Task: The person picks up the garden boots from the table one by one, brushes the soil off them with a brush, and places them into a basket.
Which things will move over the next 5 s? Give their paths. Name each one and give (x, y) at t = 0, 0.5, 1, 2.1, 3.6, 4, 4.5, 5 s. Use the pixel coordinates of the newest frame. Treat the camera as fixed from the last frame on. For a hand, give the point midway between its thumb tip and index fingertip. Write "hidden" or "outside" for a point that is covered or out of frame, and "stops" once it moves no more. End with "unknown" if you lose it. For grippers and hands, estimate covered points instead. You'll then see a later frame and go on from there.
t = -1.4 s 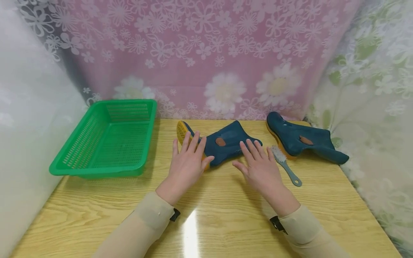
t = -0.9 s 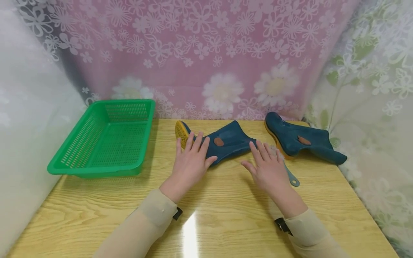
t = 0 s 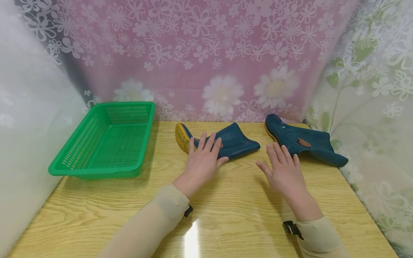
left hand: (228, 148) (236, 148) (244, 146) (255, 145) (259, 148) (255, 148) (255, 146) (253, 138)

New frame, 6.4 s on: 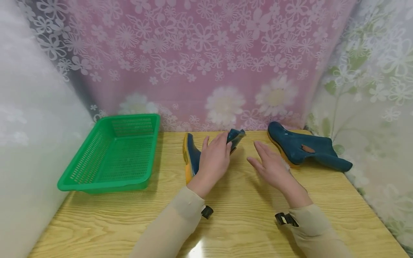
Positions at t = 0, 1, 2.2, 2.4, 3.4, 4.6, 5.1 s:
dark teal garden boot with yellow sole: (212, 152) (215, 150) (219, 148) (219, 148) (223, 142) (197, 146) (192, 145)
left hand: (235, 137) (225, 142) (237, 135) (236, 134) (251, 116) (193, 124) (184, 122)
right hand: (255, 149) (240, 140) (247, 140) (246, 139) (251, 144) (215, 166) unknown

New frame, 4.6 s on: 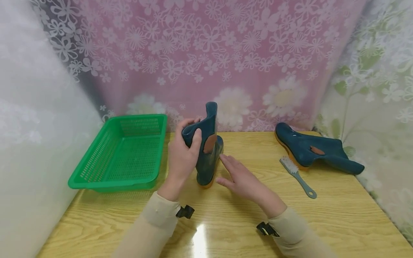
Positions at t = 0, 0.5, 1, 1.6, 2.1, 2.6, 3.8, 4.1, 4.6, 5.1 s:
dark teal garden boot with yellow sole: (205, 147) (199, 145) (197, 144) (196, 144) (202, 145) (215, 147) (230, 148) (224, 148) stops
left hand: (202, 124) (192, 123) (187, 120) (187, 120) (195, 123) (213, 127) (233, 130) (223, 132) (215, 133) (215, 129)

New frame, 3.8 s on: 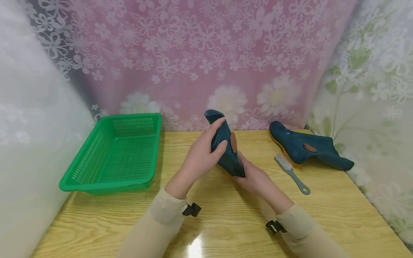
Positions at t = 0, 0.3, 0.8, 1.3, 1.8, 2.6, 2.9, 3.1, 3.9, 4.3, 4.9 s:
left hand: (230, 129) (220, 130) (212, 131) (212, 128) stops
right hand: (239, 163) (237, 164) (241, 167) (240, 166) (266, 165) (295, 176) (297, 177) (298, 178) (304, 185) stops

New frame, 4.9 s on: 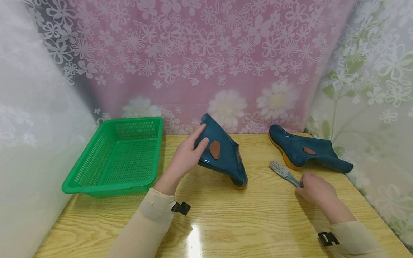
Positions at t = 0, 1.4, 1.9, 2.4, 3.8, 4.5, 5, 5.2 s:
gray handled scrub brush: (290, 178) (284, 163) (273, 143) (249, 136) (239, 142) (240, 145) (233, 145) (235, 147)
right hand: (305, 188) (292, 167) (278, 146) (256, 138) (247, 145) (248, 147) (243, 148) (243, 150)

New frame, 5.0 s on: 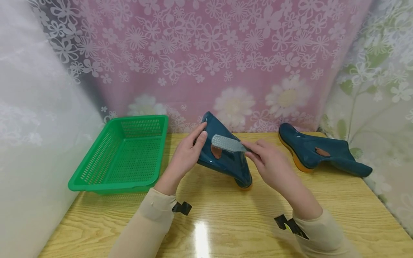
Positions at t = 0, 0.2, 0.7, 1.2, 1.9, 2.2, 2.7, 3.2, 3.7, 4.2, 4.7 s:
gray handled scrub brush: (237, 146) (240, 148) (243, 145) (242, 151) (239, 147) (246, 149) (245, 144) (238, 154) (254, 151) (251, 140) (242, 153)
right hand: (248, 149) (249, 151) (253, 148) (252, 154) (248, 151) (255, 151) (256, 147) (248, 156) (265, 154) (261, 143) (251, 155)

